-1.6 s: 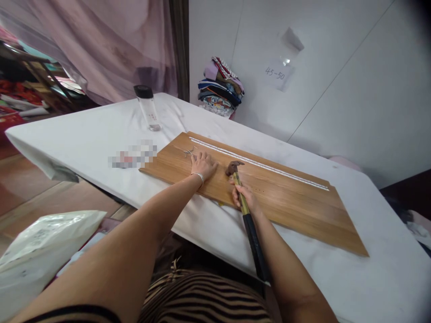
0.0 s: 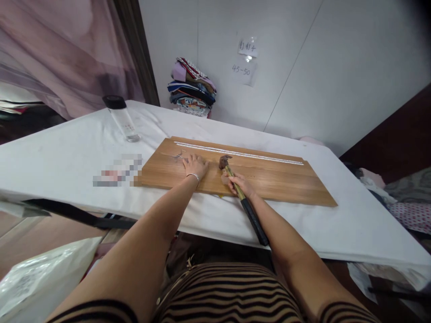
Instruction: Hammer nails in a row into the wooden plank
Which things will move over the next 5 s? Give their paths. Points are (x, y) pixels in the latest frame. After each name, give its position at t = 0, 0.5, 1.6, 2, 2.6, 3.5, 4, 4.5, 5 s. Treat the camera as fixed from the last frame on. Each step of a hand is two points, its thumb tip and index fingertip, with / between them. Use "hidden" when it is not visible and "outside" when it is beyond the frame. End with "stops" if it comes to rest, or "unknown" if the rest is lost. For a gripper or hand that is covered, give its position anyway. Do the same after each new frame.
claw hammer with yellow and black handle: (244, 199) (243, 199) (222, 200) (216, 201) (194, 201) (197, 199) stops
left hand: (206, 161)/(201, 159) (207, 161)/(202, 160) (224, 161)/(229, 173) unknown
right hand: (228, 178)/(225, 177) (227, 179)/(225, 177) (221, 167)/(221, 174) (211, 180)/(214, 167) (273, 176)/(274, 170) (273, 178)/(274, 175) stops

